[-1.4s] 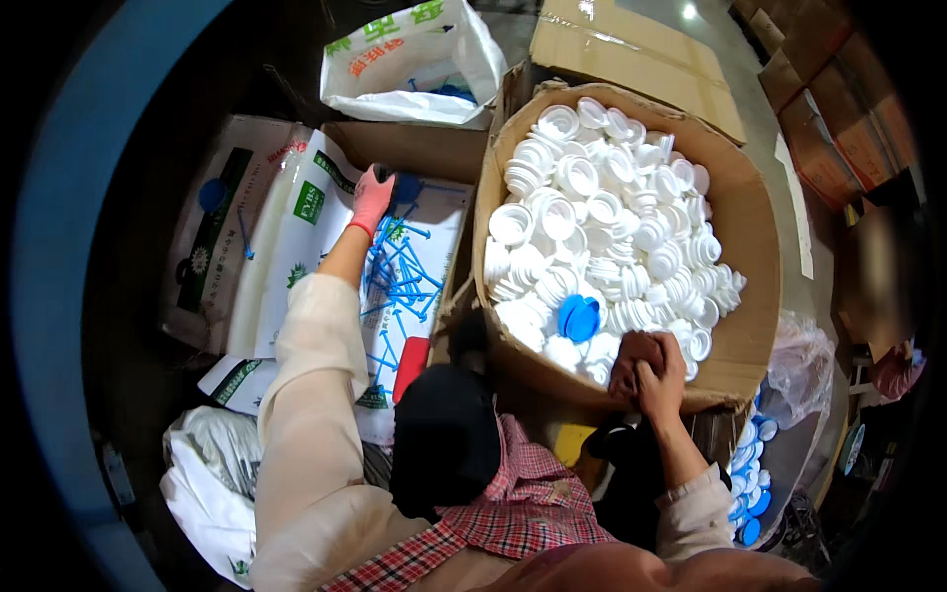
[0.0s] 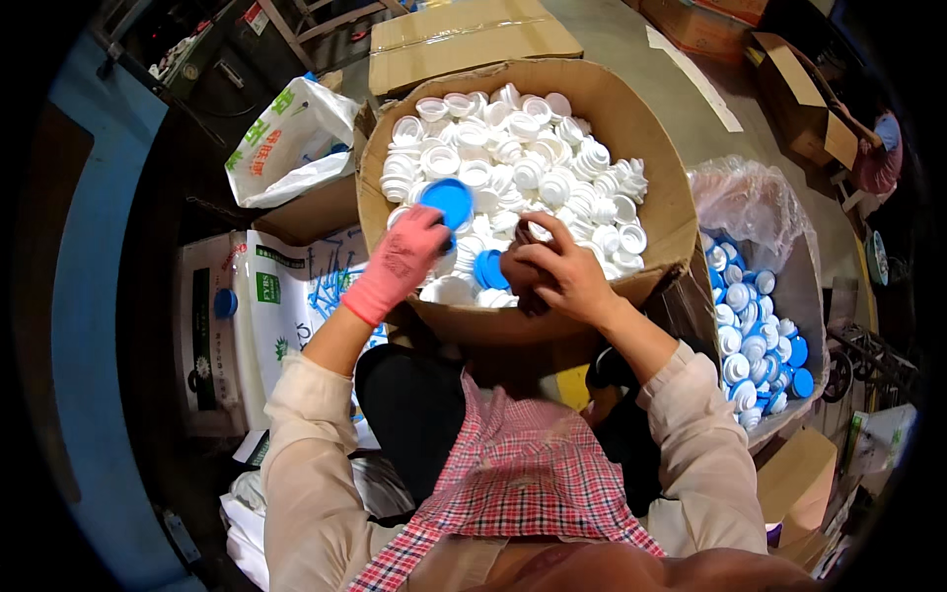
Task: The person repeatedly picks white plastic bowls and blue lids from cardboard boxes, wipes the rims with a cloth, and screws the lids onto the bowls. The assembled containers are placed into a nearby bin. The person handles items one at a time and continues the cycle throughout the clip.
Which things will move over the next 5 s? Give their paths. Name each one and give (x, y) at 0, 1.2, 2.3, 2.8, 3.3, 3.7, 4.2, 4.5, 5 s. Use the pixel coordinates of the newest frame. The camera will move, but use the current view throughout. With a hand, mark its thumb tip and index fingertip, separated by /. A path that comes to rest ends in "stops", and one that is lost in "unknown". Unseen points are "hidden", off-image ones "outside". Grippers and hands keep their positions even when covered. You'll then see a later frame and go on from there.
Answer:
brown cloth: (524, 269) (563, 238) (588, 269) (569, 234) (561, 266) (550, 279) (559, 274) (536, 268) (524, 245)
blue lid: (445, 203) (545, 271) (551, 276) stops
blue lid: hidden (467, 241) (474, 239) (531, 224) (537, 260) (541, 253) stops
blue lid: (225, 303) (225, 303) (225, 303) (225, 303) (225, 303) (225, 303) (238, 297) (260, 264) (506, 223)
left hand: (438, 250)/(444, 237) (547, 217)/(575, 219) (464, 236)/(465, 223) (541, 233)/(547, 226) (536, 214)/(561, 221) (302, 219)/(287, 214) (244, 303)/(220, 301) (260, 270)/(260, 263) (473, 174)/(521, 179)
right hand: (537, 279)/(523, 257) (568, 258)/(555, 242) (597, 264)/(589, 238) (567, 254)/(558, 237) (573, 246)/(564, 222) (563, 266)/(548, 247) (574, 271)/(563, 252) (555, 273)/(535, 251) (519, 270)/(509, 256)

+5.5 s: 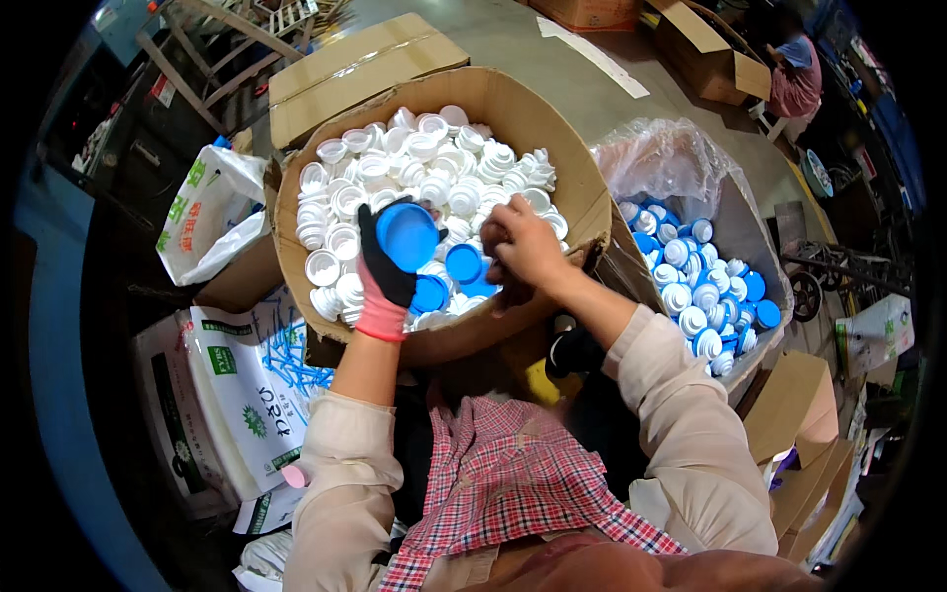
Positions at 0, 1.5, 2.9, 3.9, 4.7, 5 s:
blue lid: (405, 237) (385, 231) (421, 234) (745, 318) hidden hidden
white plastic bowl: hidden (481, 201) (450, 240) (742, 323) hidden hidden
left hand: (372, 217)/(406, 199) (425, 244)/(408, 197) (457, 254)/(445, 213) (441, 229)/(446, 211) (375, 261)/(360, 250) (363, 246)/(348, 242)
right hand: (501, 241)/(495, 220) (496, 238)/(495, 166) (468, 279)/(449, 227) (740, 316)/(757, 306) (493, 257)/(486, 239) (418, 277)/(414, 276)

